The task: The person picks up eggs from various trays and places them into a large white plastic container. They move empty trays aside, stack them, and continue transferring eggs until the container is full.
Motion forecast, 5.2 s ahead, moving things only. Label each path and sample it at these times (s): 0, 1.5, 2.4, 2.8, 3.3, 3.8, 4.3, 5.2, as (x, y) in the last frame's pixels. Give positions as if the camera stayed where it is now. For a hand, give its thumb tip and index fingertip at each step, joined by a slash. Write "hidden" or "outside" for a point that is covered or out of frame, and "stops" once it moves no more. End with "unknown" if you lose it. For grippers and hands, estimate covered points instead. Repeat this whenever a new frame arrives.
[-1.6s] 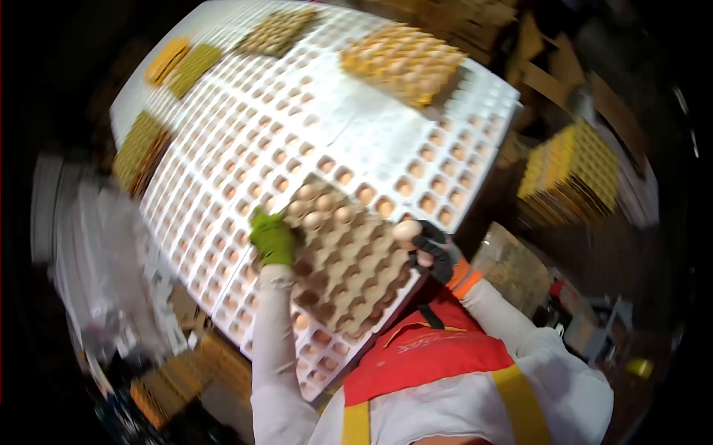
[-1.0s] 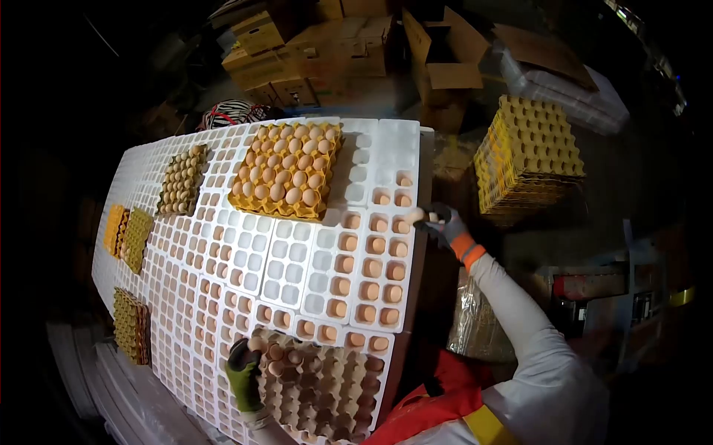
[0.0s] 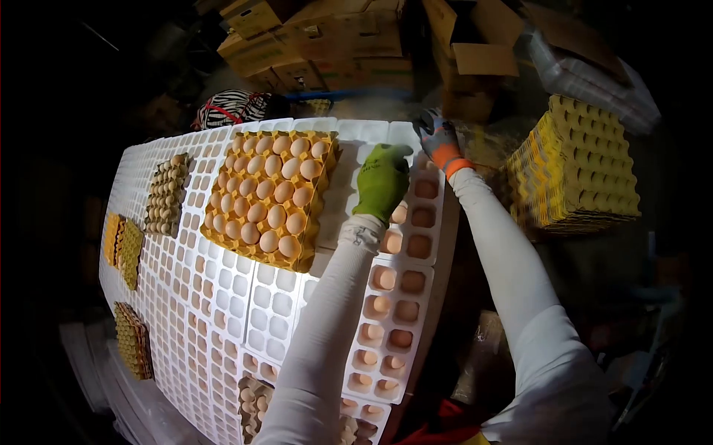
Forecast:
brown cardboard egg tray: (258, 409) (258, 409) (258, 409) (258, 409) (258, 409) (258, 409) (258, 409) outside
handful of eggs: hidden (251, 410) (235, 398) (233, 390) (327, 316) (319, 286) hidden hidden
handful of eggs: hidden hidden (233, 423) outside (257, 416) (293, 356) hidden hidden
left hand: (404, 164)/(410, 150) (263, 427)/(255, 425) (236, 426)/(225, 418) outside/(229, 439) (250, 419)/(249, 402) (298, 356)/(282, 341) (266, 389)/(247, 374) (253, 442)/(241, 436)
right hand: (414, 123)/(419, 109) (259, 415)/(245, 403) (241, 405)/(229, 393) (249, 400)/(242, 392) (330, 319)/(325, 305) (322, 296)/(321, 272) (290, 333)/(275, 318) (294, 432)/(277, 415)

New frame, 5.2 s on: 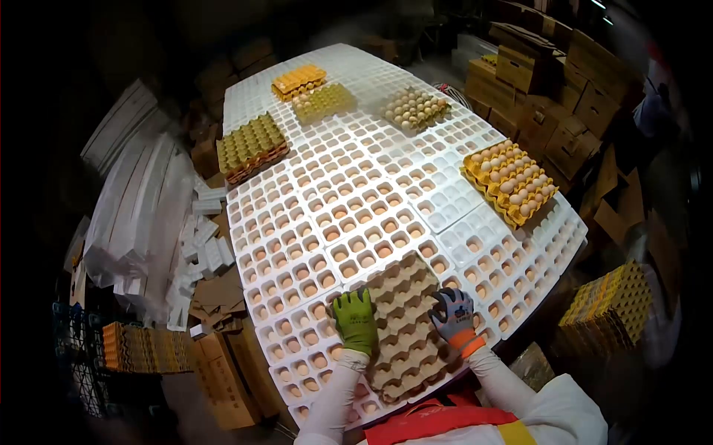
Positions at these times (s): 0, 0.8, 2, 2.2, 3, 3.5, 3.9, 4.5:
brown cardboard egg tray: (401, 325) (402, 322) (329, 227) stops
yellow egg tray: (509, 181) (509, 181) (509, 181) (509, 181) (502, 189) (508, 189) (513, 177) (422, 312)
left hand: (370, 305)/(365, 292) (339, 333)/(316, 318) (307, 267)/(301, 251) (313, 295)/(310, 277) (493, 202)/(485, 198) (500, 177)/(490, 184) (500, 182)/(486, 184) (387, 331)/(374, 323)
right hand: (430, 316)/(438, 292) (445, 306)/(447, 287) (505, 374)/(506, 368) (521, 349)/(522, 342) (540, 161)/(548, 161) (525, 158)/(522, 164) (538, 147)/(529, 145) (463, 296)/(457, 280)

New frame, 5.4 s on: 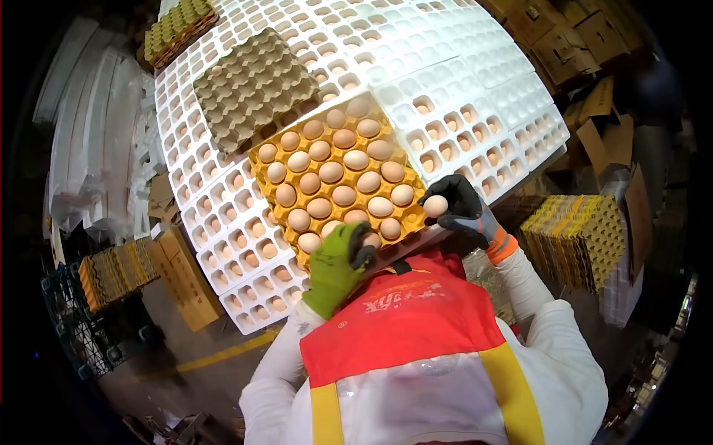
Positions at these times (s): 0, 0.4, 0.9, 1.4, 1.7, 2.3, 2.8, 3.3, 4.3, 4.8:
handful of eggs: (435, 206) (409, 228) (388, 170) (423, 174) (444, 177) (447, 95) hidden hidden hidden hidden
handful of eggs: (368, 239) (361, 230) (351, 217) (368, 204) (378, 196) (415, 101) hidden hidden hidden hidden
handful of eggs: hidden hidden hidden hidden hidden hidden hidden (387, 144) (409, 136) (412, 103)
handful of eggs: hidden hidden hidden hidden hidden hidden hidden hidden (350, 144) (343, 121)
left hand: (371, 248)/(371, 226) (360, 229)/(353, 216) (357, 219)/(358, 208) (384, 227)/(386, 214) (376, 190)/(375, 179) (412, 91)/(412, 77) (424, 90)/(422, 65) (303, 170)/(295, 155) (362, 164)/(355, 153) (348, 145)/(344, 127)
right hand: (439, 223)/(435, 191) (407, 243)/(402, 220) (401, 195)/(397, 185) (378, 179)/(376, 153) (458, 176)/(443, 165) (450, 90)/(451, 75) (424, 53)/(422, 45) (401, 101)/(394, 83) (405, 135)/(393, 118) (409, 94)/(399, 94)

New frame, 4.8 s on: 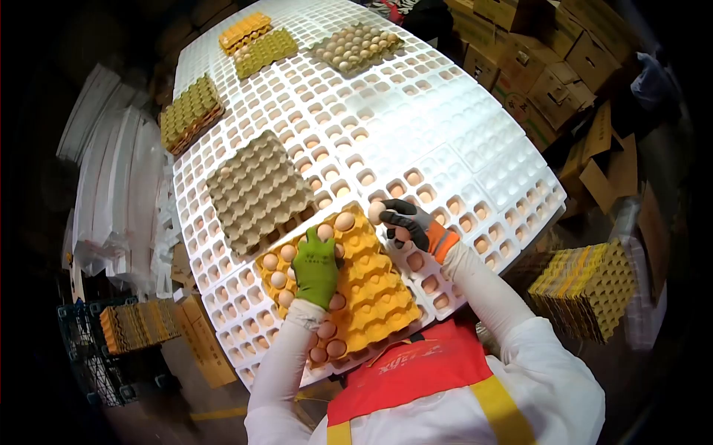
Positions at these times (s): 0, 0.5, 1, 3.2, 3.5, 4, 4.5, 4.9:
handful of eggs: (387, 220) (405, 154) (407, 131) hidden hidden hidden hidden hidden
handful of eggs: (330, 238) (373, 149) hidden hidden hidden hidden hidden hidden
left hand: (336, 259)/(330, 244) (373, 154)/(371, 144) (392, 143)/(394, 129) (344, 348)/(340, 325) (361, 343)/(359, 320) (370, 332)/(369, 310) (379, 313)/(377, 291) (373, 270)/(378, 258)
right hand: (382, 214)/(377, 209) (406, 156)/(406, 144) (410, 135)/(409, 126) (322, 303)/(320, 284) (328, 298)/(326, 278) (337, 285)/(335, 264) (366, 271)/(366, 249) (432, 258)/(422, 239)

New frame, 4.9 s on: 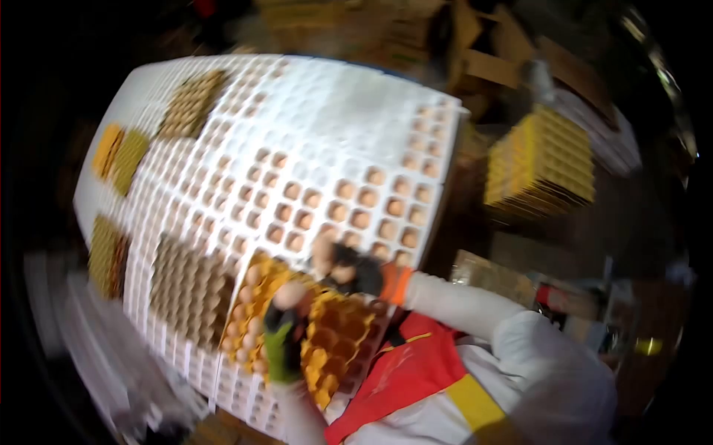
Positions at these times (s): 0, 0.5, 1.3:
handful of eggs: (324, 253) (350, 182) hidden
handful of eggs: (292, 297) (309, 192) hidden
left hand: (286, 313)/(286, 297) (315, 198)/(306, 192) (317, 141)/(312, 126)
right hand: (337, 264)/(317, 252) (358, 192)/(353, 174) (319, 121)/(314, 114)

